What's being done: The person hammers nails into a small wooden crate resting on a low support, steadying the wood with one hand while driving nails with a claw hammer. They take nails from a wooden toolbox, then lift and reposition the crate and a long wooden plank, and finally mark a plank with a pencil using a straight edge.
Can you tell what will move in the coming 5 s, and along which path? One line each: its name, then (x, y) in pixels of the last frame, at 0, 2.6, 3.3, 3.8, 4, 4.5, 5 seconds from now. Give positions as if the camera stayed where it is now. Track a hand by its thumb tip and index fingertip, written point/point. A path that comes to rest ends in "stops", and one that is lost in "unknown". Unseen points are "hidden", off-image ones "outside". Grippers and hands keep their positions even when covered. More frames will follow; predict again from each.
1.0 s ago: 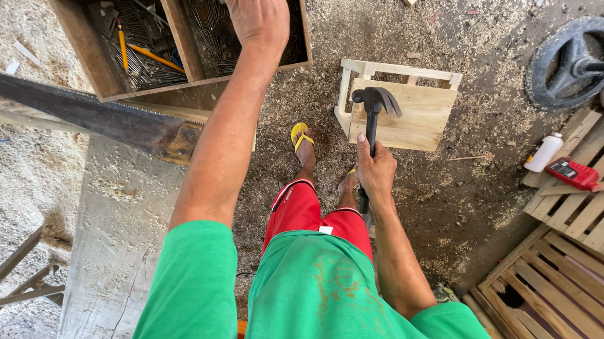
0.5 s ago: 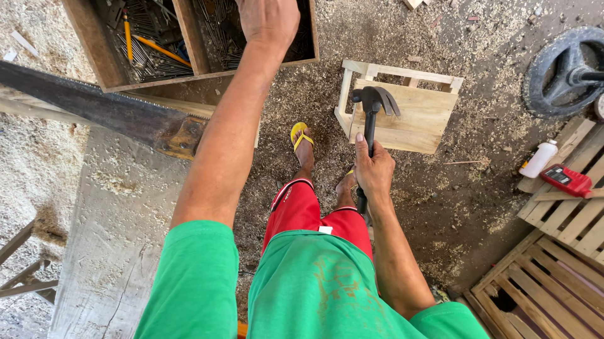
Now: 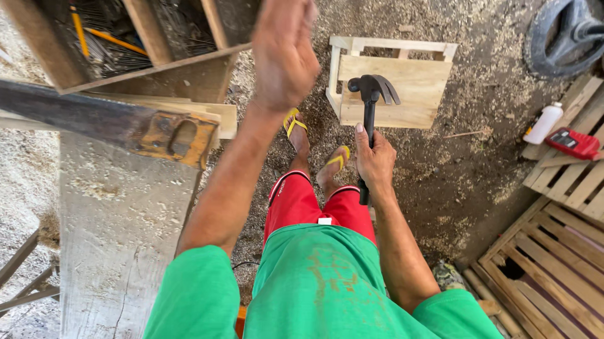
claw hammer: (369, 118) (381, 87) (381, 86) (369, 82) (367, 83) (364, 99) (346, 84)
right hand: (360, 126)/(360, 145) (377, 100)/(378, 111) (375, 95)/(377, 93) (369, 97)/(372, 106) (364, 91)/(372, 99) (362, 101)/(365, 122) (341, 92)/(343, 116)

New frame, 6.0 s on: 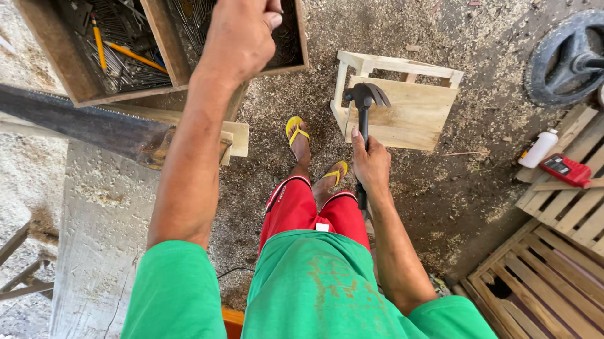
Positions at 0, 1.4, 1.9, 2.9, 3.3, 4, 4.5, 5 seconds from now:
claw hammer: (363, 122) (394, 125) (389, 125) (389, 124) (391, 128) (374, 120) stops
right hand: (356, 132)/(357, 151) (392, 139)/(388, 153) (387, 136)/(386, 148) (383, 135)/(381, 145) (382, 139)/(379, 145) (374, 130)/(377, 139) (377, 132)/(379, 142) (374, 135)/(377, 140)

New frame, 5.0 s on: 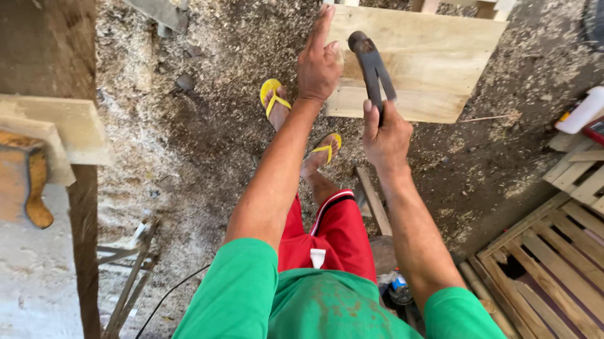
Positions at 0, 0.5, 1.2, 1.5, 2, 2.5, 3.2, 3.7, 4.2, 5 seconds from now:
claw hammer: (372, 80) (365, 86) (319, 150) (166, 193) hidden hidden hidden hidden hidden hidden
left hand: (343, 20)/outside (352, 20)/outside (337, 135)/(326, 135) (202, 153)/(204, 145) outside outside (269, 30)/(261, 17) (358, 101)/(355, 80) (354, 129)/(347, 104) (215, 197)/(201, 185)
right hand: (367, 101)/(372, 108) (353, 91)/(365, 110) (323, 191)/(334, 151) (268, 222)/(275, 151) outside outside (327, 70)/outside (425, 139)/(434, 95) (443, 159)/(450, 107) (287, 261)/(271, 217)

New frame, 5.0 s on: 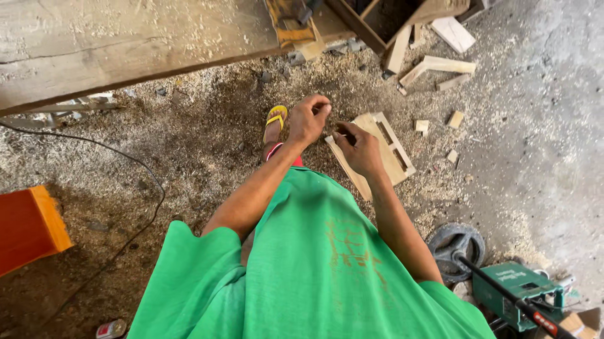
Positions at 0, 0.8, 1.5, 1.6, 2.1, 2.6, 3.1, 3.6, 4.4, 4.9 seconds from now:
hand saw with orange handle: (288, 19) outside outside outside outside stops
bundle of wooden planks: (311, 42) (311, 42) outside outside outside outside outside outside outside outside
left hand: (332, 103)/(329, 98) (289, 22)/(278, 22) (237, 41)/(220, 36) (237, 37)/(213, 25) (262, 23)/(245, 13) outside/(244, 3) outside outside outside outside
right hand: (333, 132)/(337, 122) (268, 34)/(289, 11) (277, 35)/outside (274, 41)/outside (249, 47)/outside (237, 44)/(279, 14) (237, 44)/(277, 17) (232, 5)/outside (242, 9)/outside (241, 19)/outside

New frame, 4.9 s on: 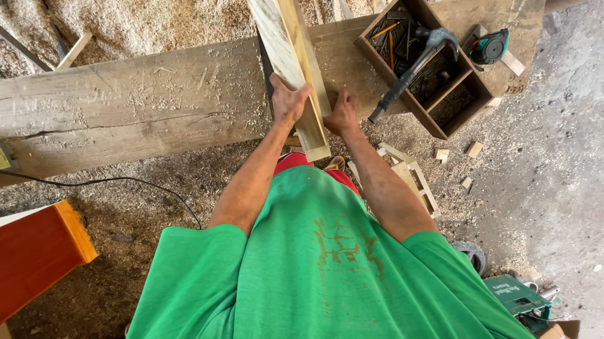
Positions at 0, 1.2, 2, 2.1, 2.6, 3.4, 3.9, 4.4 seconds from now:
long pale wooden plank: (285, 61) (286, 75) (271, 62) (267, 61) (258, 65) (224, 92) (221, 86) (268, 49)
bundle of wooden planks: (311, 61) (312, 69) (302, 52) (298, 50) (289, 53) (278, 68) (282, 59) (323, 46)
left hand: (317, 76)/(281, 64) (301, 59)/(301, 68) (291, 63)/(292, 65) (288, 64)/(290, 66) (262, 63)/(273, 70) (215, 73)/(254, 67) (218, 73)/(255, 68) (259, 48)/(290, 65)
right hand: (310, 108)/(335, 71) (297, 84)/(319, 96) (288, 94)/(294, 99) (286, 96)/(289, 101) (274, 92)/(272, 96) (258, 114)/(302, 75) (264, 98)/(304, 72) (311, 81)/(331, 74)

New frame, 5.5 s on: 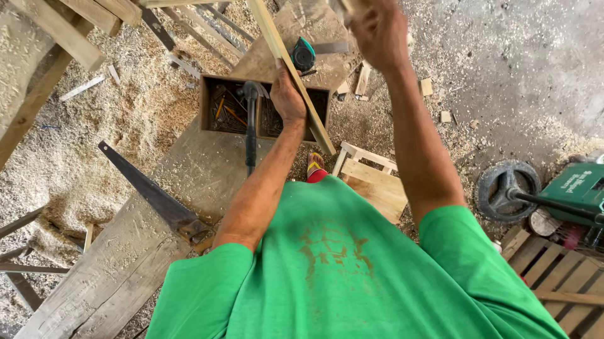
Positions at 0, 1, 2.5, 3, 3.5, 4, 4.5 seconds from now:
long pale wooden plank: (283, 61) (363, 174) (424, 198) (295, 226) (204, 229) (219, 206) (208, 198)
left hand: (274, 54)/(293, 54) (382, 197)/(350, 148) (414, 215)/(395, 191) (281, 237)/(287, 229) (208, 259)/(220, 256) (218, 239)/(229, 238) (200, 220)/(216, 226)
right hand: (338, 25)/(344, 14) (349, 226)/(355, 210) (410, 214)/(435, 202) (300, 249)/(300, 234) (199, 252)/(200, 247) (225, 223)/(227, 222) (226, 162)/(222, 156)

